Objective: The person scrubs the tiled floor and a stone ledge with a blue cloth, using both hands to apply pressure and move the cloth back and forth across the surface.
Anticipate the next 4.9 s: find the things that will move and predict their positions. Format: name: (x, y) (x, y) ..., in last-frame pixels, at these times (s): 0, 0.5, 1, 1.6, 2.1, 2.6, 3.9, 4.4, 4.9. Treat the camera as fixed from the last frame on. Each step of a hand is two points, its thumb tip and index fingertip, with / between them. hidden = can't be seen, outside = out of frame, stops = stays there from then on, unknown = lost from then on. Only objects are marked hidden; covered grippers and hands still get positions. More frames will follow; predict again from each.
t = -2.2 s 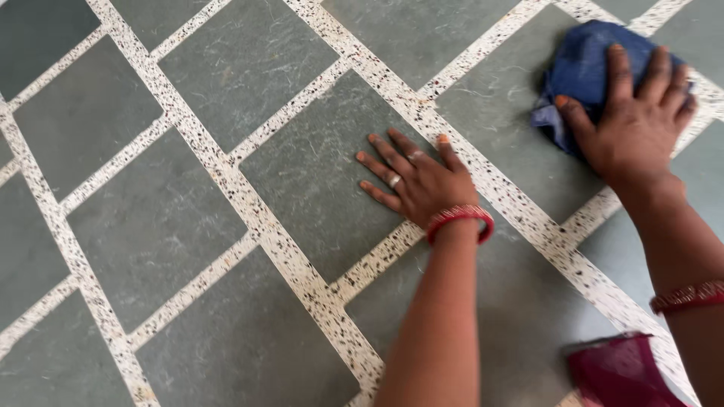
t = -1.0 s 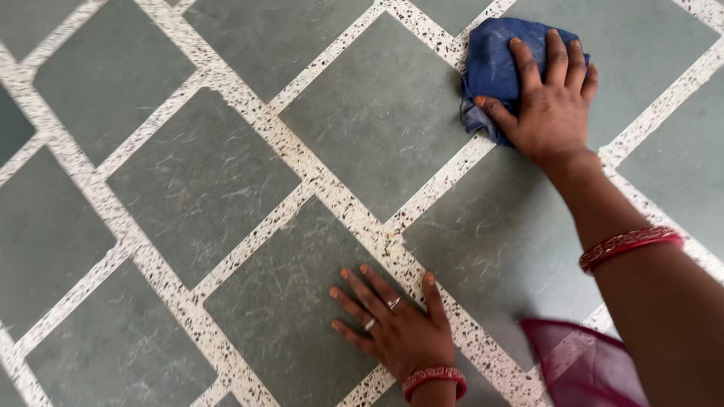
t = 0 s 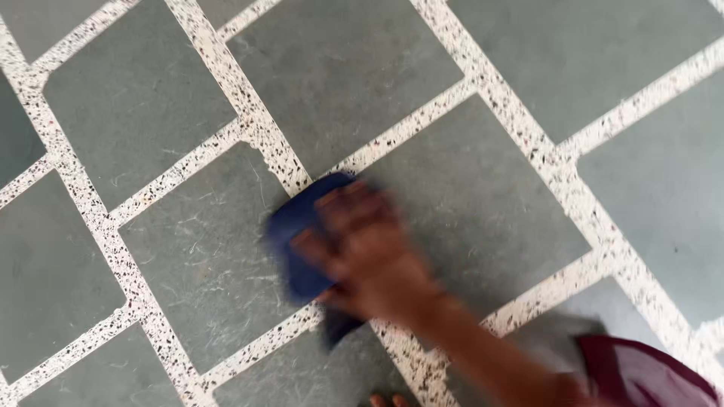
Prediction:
blue cloth: (322, 249) (383, 99) (389, 67) (415, 32) (326, 32) (572, 75) (682, 117) outside outside
left hand: (442, 368)/(382, 336) (429, 319)/(376, 289) (394, 144)/(355, 123) (403, 129)/(355, 111) (406, 124)/(351, 104) (469, 144)/(432, 109) (615, 171)/(572, 132) outside/(705, 35) outside
right hand: (329, 277)/(321, 214) (355, 130)/(368, 62) (375, 109)/(380, 39) (387, 72)/(406, 2) (309, 75)/outside (530, 104)/(577, 35) (633, 147)/(688, 74) outside outside

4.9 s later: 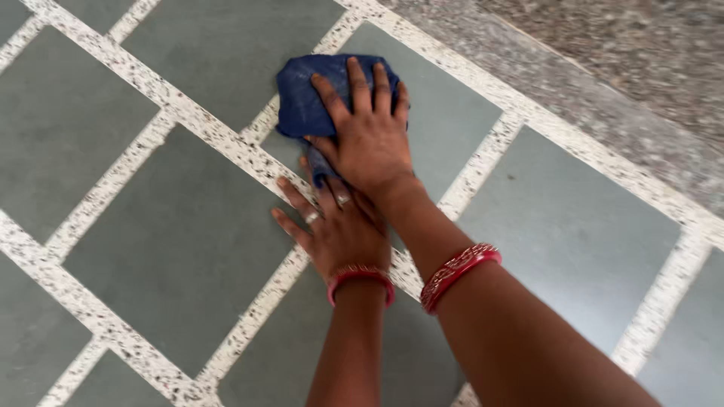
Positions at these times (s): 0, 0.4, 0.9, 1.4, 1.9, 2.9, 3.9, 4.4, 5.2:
blue cloth: (336, 107) (335, 48) (444, 29) (291, 102) (497, 131) (422, 253) (416, 309) outside (408, 327)
left hand: (367, 189)/(330, 160) (364, 179)/(326, 151) (367, 181)/(329, 151) (365, 181)/(322, 161) (370, 179)/(329, 151) (451, 262)/(449, 209) (445, 324)/(434, 270) outside (418, 328)/(412, 275)
right hand: (316, 136)/(326, 70) (317, 73)/(324, 7) (419, 46)/outside (291, 142)/(280, 80) (472, 142)/(507, 107) (437, 264)/(462, 201) (434, 330)/(449, 270) outside (402, 365)/(429, 292)

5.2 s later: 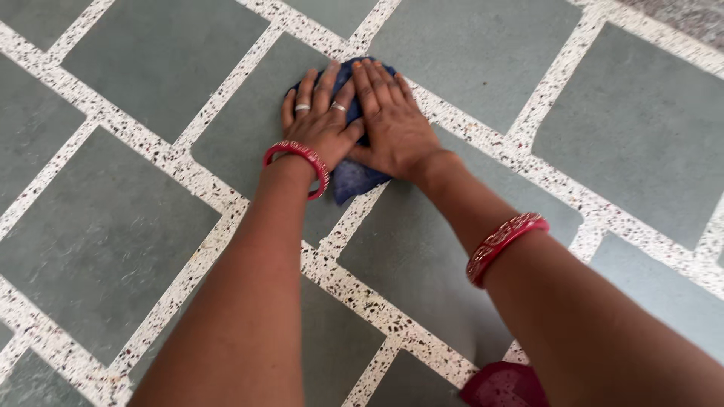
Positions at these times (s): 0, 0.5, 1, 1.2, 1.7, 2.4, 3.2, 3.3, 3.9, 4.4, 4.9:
blue cloth: (348, 119) (300, 157) (295, 269) (302, 281) (260, 194) (230, 250) (237, 384) (235, 381) (228, 354) outside outside
left hand: (359, 126)/(351, 77) (309, 167)/(295, 119) (312, 269)/(282, 226) (318, 279)/(289, 235) (279, 197)/(256, 150) (248, 254)/(226, 208) (262, 379)/(235, 330) (263, 378)/(236, 331) (248, 343)/(206, 307) outside/(259, 404) outside/(279, 405)
right hand: (344, 149)/(359, 65) (300, 191)/(301, 108) (304, 295)/(281, 220) (312, 311)/(291, 234) (271, 230)/(251, 148) (237, 283)/(221, 203) outside/(224, 337) outside/(226, 339) (240, 382)/(199, 320) outside outside

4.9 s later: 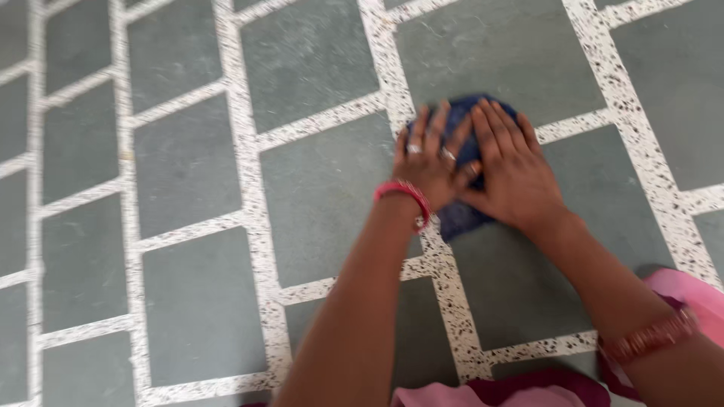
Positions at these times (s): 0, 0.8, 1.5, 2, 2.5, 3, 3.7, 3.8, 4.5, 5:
blue cloth: (464, 158) (413, 82) (358, 198) (329, 114) (318, 172) (297, 235) (281, 169) (289, 184) (479, 264) (541, 187)
left hand: (477, 165)/(469, 114) (426, 91)/(416, 44) (369, 199)/(352, 156) (337, 116)/(324, 77) (332, 174)/(313, 132) (312, 235)/(291, 194) (297, 171)/(275, 133) (304, 183)/(283, 144) (492, 274)/(497, 218) (558, 195)/(572, 138)
right hand: (457, 182)/(481, 109) (415, 111)/(428, 34) (358, 221)/(357, 150) (329, 138)/(328, 68) (325, 198)/(319, 126) (304, 255)/(293, 187) (292, 192)/(275, 125) (296, 206)/(282, 138) (463, 279)/(508, 217) (528, 207)/(587, 138)

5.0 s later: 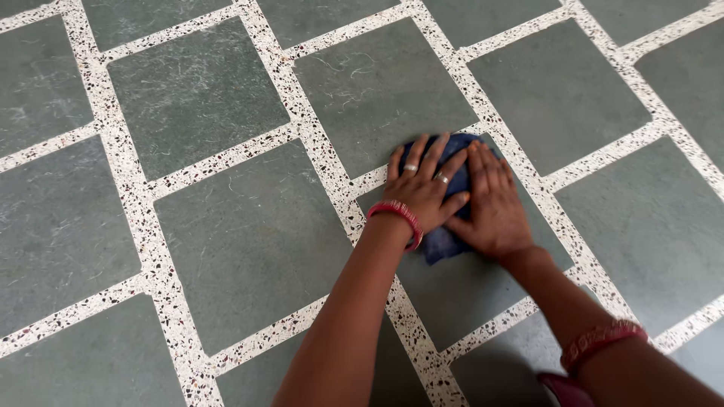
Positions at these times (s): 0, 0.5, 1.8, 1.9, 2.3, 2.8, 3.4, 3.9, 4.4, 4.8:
blue cloth: (448, 192) (454, 120) (557, 189) (556, 165) (556, 78) (557, 61) (561, 99) (560, 40) (610, 82) (658, 106)
left hand: (463, 197)/(461, 149) (469, 121)/(454, 79) (562, 196)/(547, 147) (566, 174)/(551, 126) (567, 88)/(553, 45) (565, 70)/(559, 25) (569, 111)/(563, 69) (575, 43)/(555, 6) (622, 87)/(592, 50) (669, 112)/(649, 69)
right hand: (442, 211)/(473, 147) (455, 139)/(469, 72) (560, 211)/(577, 142) (560, 185)/(581, 119) (557, 99)/(581, 35) (553, 79)/(584, 16) (561, 112)/(591, 54) (569, 57)/outside (619, 98)/(629, 36) (665, 116)/(689, 59)

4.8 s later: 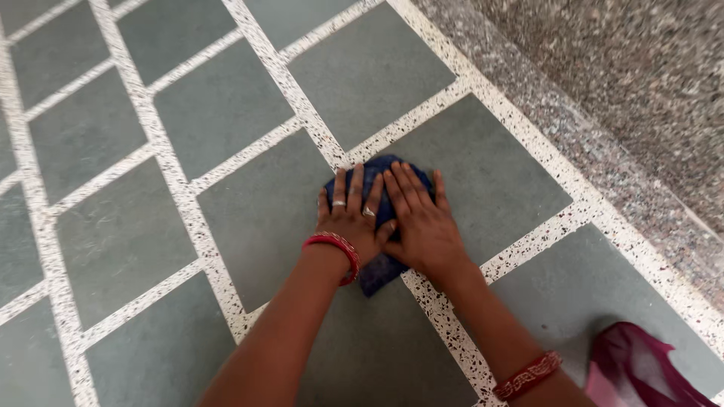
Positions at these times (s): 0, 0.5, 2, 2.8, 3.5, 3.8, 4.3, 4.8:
blue cloth: (379, 217) (415, 101) (443, 67) (505, 138) (461, 61) (464, 77) (582, 185) (617, 215)
left hand: (395, 221)/(379, 173) (434, 105)/(418, 64) (461, 68)/(452, 26) (514, 151)/(522, 101) (465, 74)/(461, 23) (478, 82)/(477, 33) (590, 193)/(604, 145) (622, 227)/(657, 173)
right hand: (387, 228)/(391, 171) (424, 126)/(429, 60) (451, 89)/(469, 23) (496, 160)/(544, 103) (462, 76)/(479, 24) (477, 81)/(495, 30) (580, 200)/(624, 144) (612, 229)/(677, 179)

